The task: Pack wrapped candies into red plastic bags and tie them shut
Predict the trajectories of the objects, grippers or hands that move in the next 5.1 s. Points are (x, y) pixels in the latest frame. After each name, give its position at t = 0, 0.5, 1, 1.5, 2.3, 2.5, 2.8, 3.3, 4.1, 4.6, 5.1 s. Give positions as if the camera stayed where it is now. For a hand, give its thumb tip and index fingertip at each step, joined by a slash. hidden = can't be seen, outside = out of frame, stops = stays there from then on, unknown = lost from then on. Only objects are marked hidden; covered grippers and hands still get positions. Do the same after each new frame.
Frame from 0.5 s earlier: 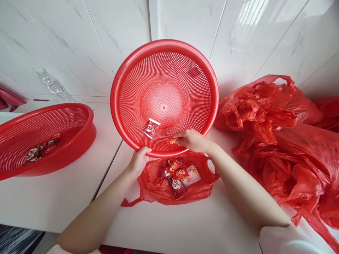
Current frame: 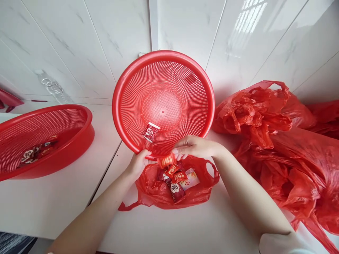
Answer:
large red plastic colander: (163, 105) (161, 105) (156, 100) (155, 101) (234, 6) outside (186, 12) outside hidden hidden hidden
red plastic colander: (42, 142) (42, 142) (42, 142) (42, 142) (16, 147) (65, 131) (138, 120) (143, 119) (153, 117) stops
red plastic bag: (176, 184) (176, 184) (176, 184) (176, 184) (176, 184) (176, 184) (176, 184) (176, 184) (176, 184) (182, 172) (197, 177)
orange-red wrapped candy: (167, 162) (169, 179) (169, 179) (169, 179) (169, 179) (169, 179) (169, 179) (169, 179) (169, 179) hidden hidden
red and white candy packet: (151, 132) (161, 150) (171, 136) (159, 180) (159, 180) (159, 180) (159, 180) (159, 180) (159, 180) (172, 178) hidden
left hand: (153, 152)/(160, 149) (153, 152)/(159, 148) (149, 149)/(156, 142) (148, 149)/(155, 144) (86, 145)/(71, 139) (100, 139)/(94, 133) (139, 141)/(139, 135) unknown
right hand: (174, 152)/(173, 157) (158, 159)/(153, 146) (171, 136)/(167, 133) (168, 146)/(162, 142) (238, 106)/(247, 96) (243, 103)/(253, 95) (221, 115)/(228, 105) (84, 192)/(91, 170) (196, 168)/(195, 152) (245, 112)/(241, 106) (245, 130)/(242, 113)

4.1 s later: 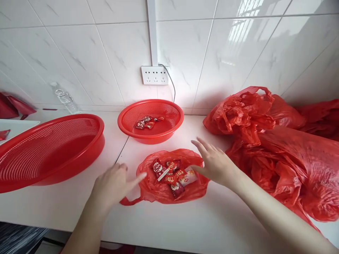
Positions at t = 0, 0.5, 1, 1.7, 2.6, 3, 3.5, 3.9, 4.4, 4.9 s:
red plastic bag: (172, 176) (177, 161) (190, 165) (186, 133) (187, 167) (181, 165) (173, 148) (185, 148) (174, 151) (195, 158)
red and white candy packet: (159, 169) (169, 164) hidden hidden hidden hidden hidden hidden hidden hidden
left hand: (141, 175)/(131, 173) (134, 145)/(129, 152) (152, 191)/(145, 195) (161, 108)/(172, 110) (197, 148)/(191, 160) (183, 130)/(190, 159) (171, 122)/(184, 129) (178, 126)/(192, 130) (172, 117)/(179, 113) (178, 124)/(188, 118)
right hand: (192, 163)/(191, 149) (225, 112)/(223, 108) (226, 126)/(224, 113) (224, 104)/(218, 106) (183, 140)/(184, 144) (192, 139)/(193, 141) (199, 135)/(204, 140) (193, 138)/(194, 144) (180, 140)/(180, 131) (196, 127)/(194, 128)

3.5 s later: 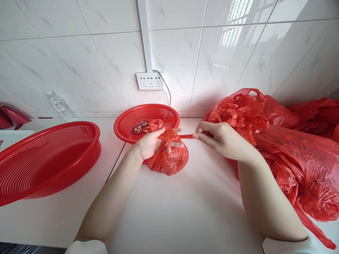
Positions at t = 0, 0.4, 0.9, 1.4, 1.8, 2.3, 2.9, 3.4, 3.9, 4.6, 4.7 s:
red plastic bag: (168, 155) (179, 154) (168, 158) (189, 164) (177, 160) (192, 162) (174, 166) (182, 163) (184, 170) hidden hidden
left hand: (166, 128)/(180, 134) (171, 132)/(186, 136) (165, 123)/(172, 119) (172, 130)/(182, 123) (174, 132)/(185, 122) (180, 136)/(188, 132) (178, 140)/(181, 149) (167, 149)/(159, 153) (166, 136)/(164, 142) (168, 138)/(167, 139) (169, 139)/(167, 140)
right hand: (193, 140)/(198, 145) (187, 143)/(188, 149) (175, 146)/(174, 137) (190, 132)/(188, 133) (194, 132)/(193, 128) (193, 125)/(192, 125) (195, 142)/(197, 146) (206, 148)/(213, 155) (184, 159)/(180, 163) outside (307, 111)/(307, 110)

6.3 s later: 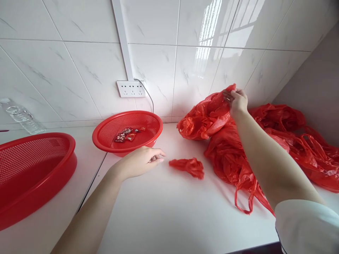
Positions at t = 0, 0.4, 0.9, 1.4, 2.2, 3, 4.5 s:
red plastic bag: (189, 167) (192, 175) (176, 151) (155, 145) (156, 137) (156, 141) (147, 166)
left hand: (162, 159)/(166, 157) (175, 176)/(178, 167) (165, 153)/(168, 154) (133, 131)/(132, 135) (135, 130)/(140, 137) (138, 130)/(151, 130) (131, 140)/(136, 151)
right hand: (231, 93)/(226, 91) (196, 129)/(195, 124) (187, 136)/(185, 136) (172, 163)/(175, 164) (218, 121)/(221, 123) (256, 112)/(253, 105) (181, 143)/(179, 145)

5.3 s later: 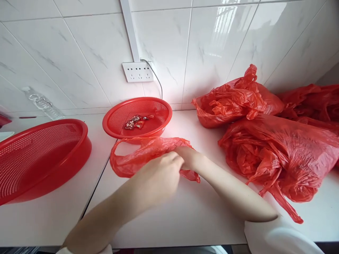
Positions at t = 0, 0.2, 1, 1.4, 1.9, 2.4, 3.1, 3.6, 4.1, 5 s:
red plastic colander: (138, 120) (138, 120) (138, 120) (138, 120) (134, 119) (151, 114) (158, 105) (136, 104) (140, 103) (140, 104)
red plastic bag: (151, 156) (162, 157) (167, 161) (165, 160) (170, 164) stops
dark red candy packet: hidden hidden hidden hidden hidden (169, 135) (166, 133) (167, 124) (174, 158) (174, 158)
small orange-red wrapped candy: hidden hidden hidden hidden (146, 112) (146, 112) (146, 112) (146, 112) (164, 130) (170, 132)
left hand: (174, 172)/(183, 175) (165, 158)/(167, 158) (155, 176)/(170, 151) (154, 162)/(155, 148) (138, 140)/(143, 138) (151, 152)/(154, 149) (152, 154)/(158, 144) (142, 146)/(145, 140) stops
right hand: (177, 165)/(177, 167) (180, 168)/(180, 170) (182, 163)/(167, 146) (187, 167)/(169, 146) (171, 159)/(163, 152) (170, 133)/(166, 132) (167, 133)/(169, 133) (170, 128)/(169, 127) (170, 132)/(169, 132) (169, 137)/(164, 134)

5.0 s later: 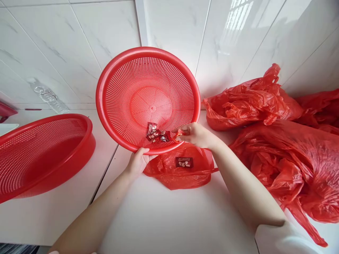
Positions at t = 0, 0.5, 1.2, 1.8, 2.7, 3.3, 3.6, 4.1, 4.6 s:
red plastic colander: (148, 101) (150, 101) (151, 101) (152, 102) (150, 101) (158, 101) (151, 99) (150, 97) (176, 100)
dark red and silver candy: (164, 138) (164, 138) (164, 138) (173, 140) (178, 145) (183, 162) (183, 162) (183, 162) hidden
dark red patterned candy: hidden hidden (164, 134) (164, 134) (164, 134) (172, 132) (172, 131) (188, 154) hidden
dark red wrapped candy: (152, 129) (152, 129) (152, 129) (152, 129) (152, 129) (152, 129) (152, 129) (152, 129) (165, 134)
left hand: (150, 148)/(153, 141) (151, 148)/(155, 145) (151, 149)/(156, 145) (151, 149)/(157, 143) (151, 149)/(156, 143) (153, 151)/(159, 145) (150, 149)/(154, 140) (151, 148)/(155, 141) (158, 156)/(163, 145)
right hand: (178, 139)/(173, 135) (178, 135)/(177, 135) (179, 140)/(183, 146) (171, 147)/(166, 142) (180, 144)/(170, 138) (171, 137)/(169, 137) (175, 132)/(172, 135) (181, 138)/(178, 140) (166, 146)/(161, 146)

